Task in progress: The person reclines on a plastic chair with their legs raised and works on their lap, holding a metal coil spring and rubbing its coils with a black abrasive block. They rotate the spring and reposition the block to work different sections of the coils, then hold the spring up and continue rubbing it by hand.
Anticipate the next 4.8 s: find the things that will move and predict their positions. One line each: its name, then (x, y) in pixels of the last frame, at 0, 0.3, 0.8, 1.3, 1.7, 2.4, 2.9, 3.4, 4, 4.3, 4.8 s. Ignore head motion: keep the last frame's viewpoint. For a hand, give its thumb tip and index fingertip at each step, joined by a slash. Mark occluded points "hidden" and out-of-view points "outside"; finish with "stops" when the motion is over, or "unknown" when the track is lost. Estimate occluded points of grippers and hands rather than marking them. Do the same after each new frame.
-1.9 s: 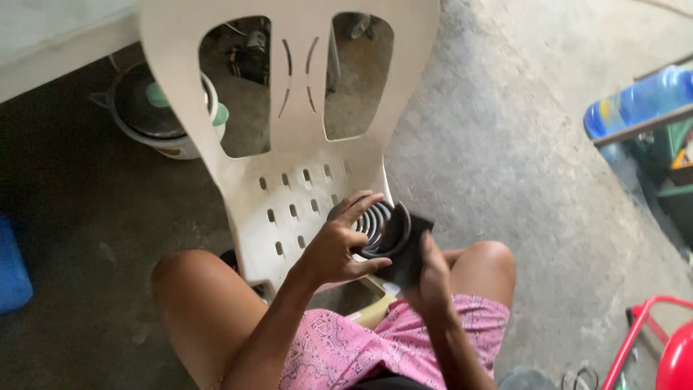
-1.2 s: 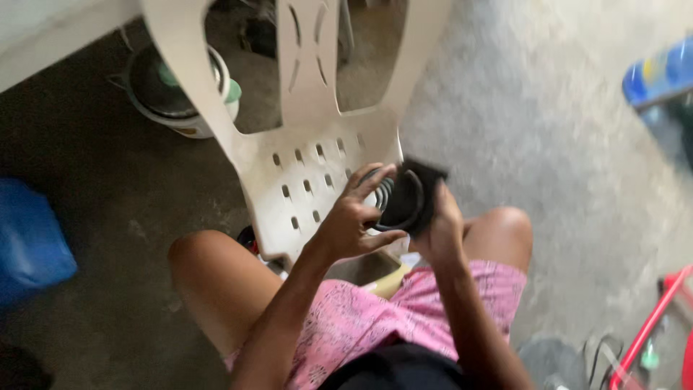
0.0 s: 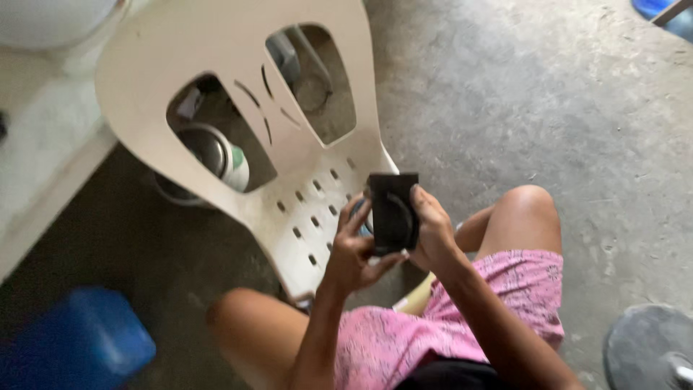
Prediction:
metal coil spring: (369, 218) (368, 218) (370, 213) (368, 221) (371, 214) (364, 221) (382, 220) (387, 226) (379, 233) (390, 245) (405, 243)
black abrasive pad: (393, 210) (394, 211) (407, 222) (405, 232) (408, 220) (387, 212) (418, 223) (415, 228) (399, 213) (408, 219) (400, 216)
left hand: (398, 254)/(376, 243) (396, 254)/(378, 240) (393, 252)/(370, 243) (397, 254)/(372, 245) (400, 256)/(374, 249) (402, 255)/(380, 245) (408, 258)/(378, 253) (409, 263)/(388, 251) (416, 272)/(398, 247) (423, 279)/(393, 224) (438, 269)/(373, 181)
right hand: (421, 195)/(392, 192) (424, 197)/(396, 194) (421, 199)/(394, 197) (419, 202)/(390, 198) (423, 199)/(392, 194) (418, 197)/(390, 194) (429, 197)/(399, 192) (433, 203)/(407, 199) (428, 188)/(395, 185) (432, 190)/(399, 192) (424, 195)/(394, 193)

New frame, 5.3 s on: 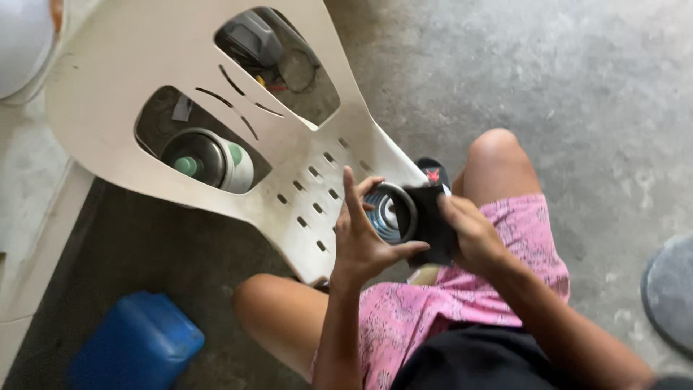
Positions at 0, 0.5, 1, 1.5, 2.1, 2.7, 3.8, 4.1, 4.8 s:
metal coil spring: (389, 213) (405, 209) (396, 206) (393, 213) (403, 219) (406, 220) (403, 225) (403, 228) (406, 222)
black abrasive pad: (428, 223) (416, 204) (405, 203) (405, 207) (410, 208) (421, 217) (421, 219) (420, 221) (443, 241)
left hand: (430, 247)/(348, 167) (443, 251)/(380, 171) (419, 228)/(351, 166) (415, 231)/(356, 175) (432, 243)/(368, 179) (437, 249)/(380, 179) (436, 249)/(373, 182) (438, 252)/(378, 187) (441, 252)/(378, 190)
right hand: (434, 181)/(400, 184) (440, 182)/(417, 185) (426, 184)/(403, 187) (428, 191)/(401, 185) (437, 178)/(405, 182) (449, 193)/(414, 188) (445, 194)/(412, 185) (445, 196)/(413, 194) (457, 210)/(423, 200)

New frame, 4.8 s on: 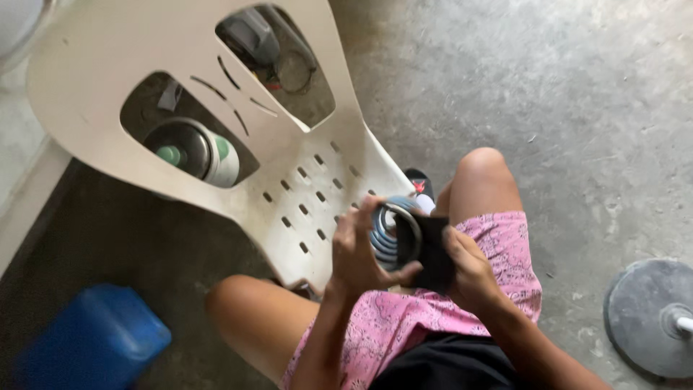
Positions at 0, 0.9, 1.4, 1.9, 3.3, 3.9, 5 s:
metal coil spring: (393, 230) (386, 230) (388, 241) (390, 229) (390, 223) (351, 217) (348, 211)
black abrasive pad: (427, 251) (405, 241) (407, 236) (404, 241) (360, 242) (378, 264) (335, 241)
left hand: (425, 262)/(368, 196) (412, 262)/(348, 199) (420, 267)/(352, 205) (415, 264)/(345, 202) (383, 273)/(317, 216) (368, 256)/(302, 209) (361, 254)/(301, 210)
right hand: (443, 222)/(410, 209) (427, 226)/(396, 215) (432, 219)/(402, 211) (421, 220)/(391, 207) (377, 235)/(354, 233) (379, 238)/(350, 233) (356, 233)/(334, 234)

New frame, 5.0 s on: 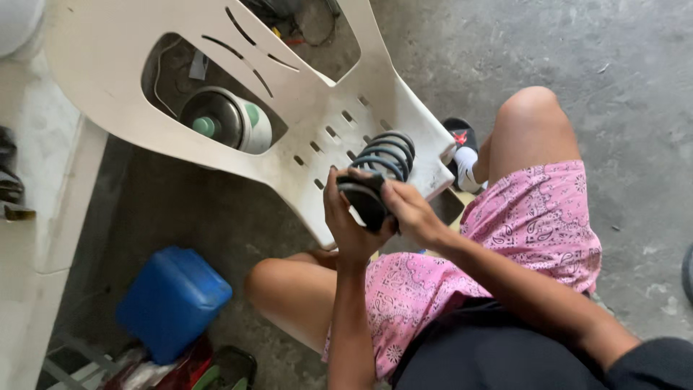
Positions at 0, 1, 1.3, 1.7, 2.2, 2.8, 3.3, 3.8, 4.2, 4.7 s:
metal coil spring: (380, 169) (380, 166) (382, 164) (381, 168) (391, 180) (369, 199) (355, 172) (365, 177) (375, 162) (391, 148)
black abrasive pad: (369, 200) (370, 199) (373, 194) (381, 202) (469, 216) (384, 153) (354, 195) (376, 165) (416, 131) (504, 182)
left hand: (395, 213)/(331, 171) (394, 202)/(342, 174) (395, 199)/(344, 171) (407, 203)/(350, 167) (385, 206)/(372, 221) (378, 211)/(346, 185) (387, 199)/(357, 156) (375, 205)/(325, 159) (392, 167)/(335, 130) (430, 155)/(363, 117)
right hand: (390, 191)/(367, 193) (402, 198)/(377, 186) (405, 190)/(380, 174) (410, 189)/(394, 194) (486, 193)/(458, 194) (387, 120)/(385, 139) (348, 185)/(346, 181) (400, 145)/(368, 149) (450, 93)/(424, 89) (507, 171)/(497, 161)

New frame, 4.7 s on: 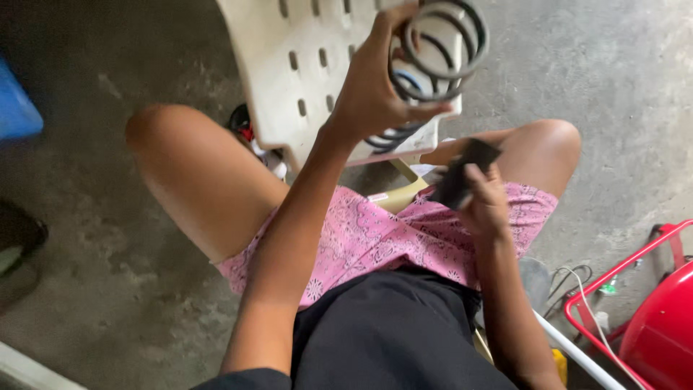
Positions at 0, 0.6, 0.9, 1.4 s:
black abrasive pad: (463, 173) (396, 158) (394, 163) (399, 161)
left hand: (454, 110)/(422, 8) (452, 89)/(421, 10) (454, 95)/(412, 10) (446, 95)/(406, 48)
right hand: (474, 166)/(469, 151) (404, 164)/(396, 141) (395, 179)/(390, 147) (392, 176)/(394, 146)

